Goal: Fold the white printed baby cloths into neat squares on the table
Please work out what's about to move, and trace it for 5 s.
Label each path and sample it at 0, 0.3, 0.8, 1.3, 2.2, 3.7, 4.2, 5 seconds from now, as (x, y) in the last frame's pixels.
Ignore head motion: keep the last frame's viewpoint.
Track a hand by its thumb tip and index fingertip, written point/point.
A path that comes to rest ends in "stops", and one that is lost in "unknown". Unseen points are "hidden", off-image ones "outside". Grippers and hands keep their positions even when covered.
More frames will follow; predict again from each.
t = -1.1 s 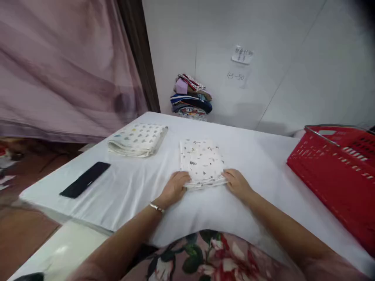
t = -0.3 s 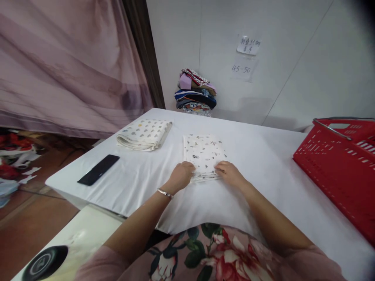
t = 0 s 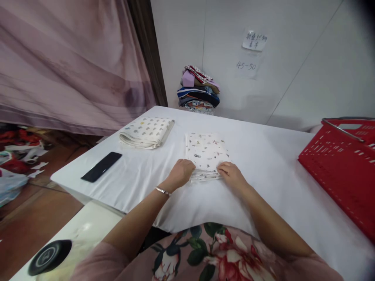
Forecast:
left hand: (194, 169)/(195, 172) (194, 172)/(196, 172) (187, 173)/(187, 177) (188, 173)/(187, 176) (188, 174)/(187, 176) (187, 175)/(186, 175) (188, 173)/(186, 174) (189, 173)/(187, 170)
right hand: (219, 170)/(215, 171) (205, 173)/(203, 168) (198, 171)/(194, 171) (197, 173)/(191, 174) (193, 176)/(191, 176) (190, 179)/(191, 176) (193, 173)/(194, 175) (192, 179)/(190, 172)

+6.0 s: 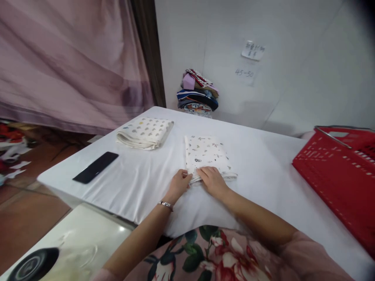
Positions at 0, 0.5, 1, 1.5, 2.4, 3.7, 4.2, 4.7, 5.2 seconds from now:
left hand: (193, 174)/(189, 173) (192, 173)/(188, 173) (196, 172)/(189, 172) (197, 162)/(196, 165) (205, 152)/(203, 154) (203, 181)/(198, 185) (204, 184)/(200, 189) stops
right hand: (202, 178)/(195, 171) (232, 178)/(229, 167) (232, 177)/(230, 165) (227, 177)/(230, 164) (235, 171)/(236, 163) (243, 175)/(238, 170) (215, 183)/(210, 179) (211, 183)/(207, 186) (205, 190)/(204, 183)

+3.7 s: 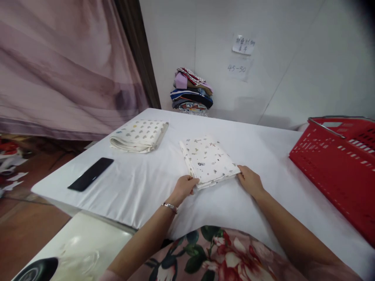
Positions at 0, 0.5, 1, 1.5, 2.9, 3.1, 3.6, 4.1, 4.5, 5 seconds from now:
white baby cloth with small animal print: (208, 161) (208, 159) (207, 159) (208, 160) (209, 158) (209, 159) (210, 159) (205, 159) (204, 160) (216, 155)
left hand: (200, 180)/(194, 185) (200, 184)/(197, 189) (199, 184)/(196, 191) (200, 182)/(197, 191) (187, 141)/(180, 138) (184, 144)/(178, 140) (191, 144)/(186, 137) (199, 155)/(198, 148) (192, 151)/(187, 145) (201, 161)/(194, 153)
right hand: (239, 172)/(235, 167) (211, 182)/(206, 179) (207, 183)/(203, 185) (202, 189)/(200, 183) (204, 184)/(195, 180) (202, 183)/(193, 181) (201, 184)/(192, 180) (212, 171)/(209, 161) (225, 163)/(225, 157) (238, 149)/(237, 141)

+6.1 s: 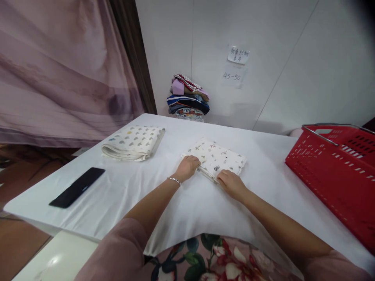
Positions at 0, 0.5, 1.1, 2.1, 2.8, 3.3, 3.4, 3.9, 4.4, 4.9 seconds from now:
left hand: (198, 164)/(201, 166) (196, 167)/(200, 166) (193, 169)/(197, 165) (210, 169)/(210, 172) (211, 171)/(212, 173) (212, 173)/(213, 172) (212, 173)/(213, 172) (211, 173)/(214, 172) (209, 174)/(213, 171) (202, 174)/(205, 172)
right hand: (219, 179)/(219, 182) (219, 183)/(216, 182) (236, 180)/(226, 176) (231, 170)/(227, 172) (232, 170)/(228, 172) (245, 168)/(240, 168) (250, 166)/(246, 166) (244, 165)/(246, 167) (247, 168)/(247, 168) (246, 168)/(246, 167)

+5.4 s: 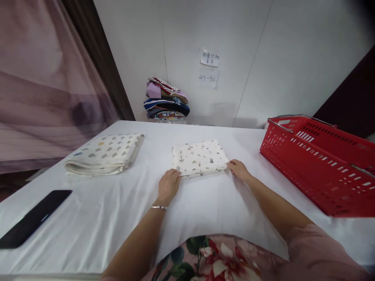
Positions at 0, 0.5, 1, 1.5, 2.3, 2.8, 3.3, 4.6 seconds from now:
white baby cloth with small animal print: (200, 158) (200, 159) (201, 159) (199, 159) (197, 159) (196, 158) (199, 160) (187, 172)
left hand: (180, 176)/(182, 175) (176, 173)/(175, 175) (180, 172)/(175, 178) (174, 174)/(173, 177) (189, 166)/(184, 157) (192, 165)/(183, 159) (189, 162)/(182, 155) (163, 158)/(159, 160)
right hand: (227, 164)/(227, 165) (226, 164)/(227, 168) (226, 165)/(228, 170) (224, 166)/(227, 171) (212, 162)/(210, 153) (205, 164)/(208, 155) (205, 149)/(208, 143) (208, 159)/(207, 155)

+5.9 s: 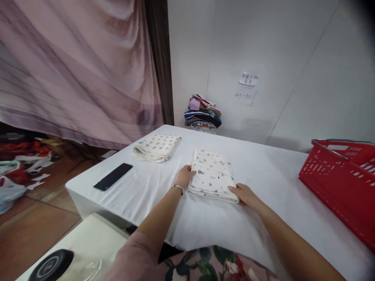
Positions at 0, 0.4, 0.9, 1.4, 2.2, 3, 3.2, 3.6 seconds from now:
left hand: (195, 172)/(192, 167) (196, 170)/(193, 170) (197, 167)/(194, 167) (196, 166)/(194, 168) (194, 180)/(189, 185) (195, 175)/(191, 184) (198, 179)/(191, 185) (195, 174)/(193, 181)
right hand: (229, 187)/(234, 192) (223, 181)/(221, 177) (218, 185)/(216, 180) (218, 185)/(215, 181) (214, 189)/(210, 187) (234, 194)/(227, 187) (230, 193)/(226, 188) (232, 191)/(228, 188)

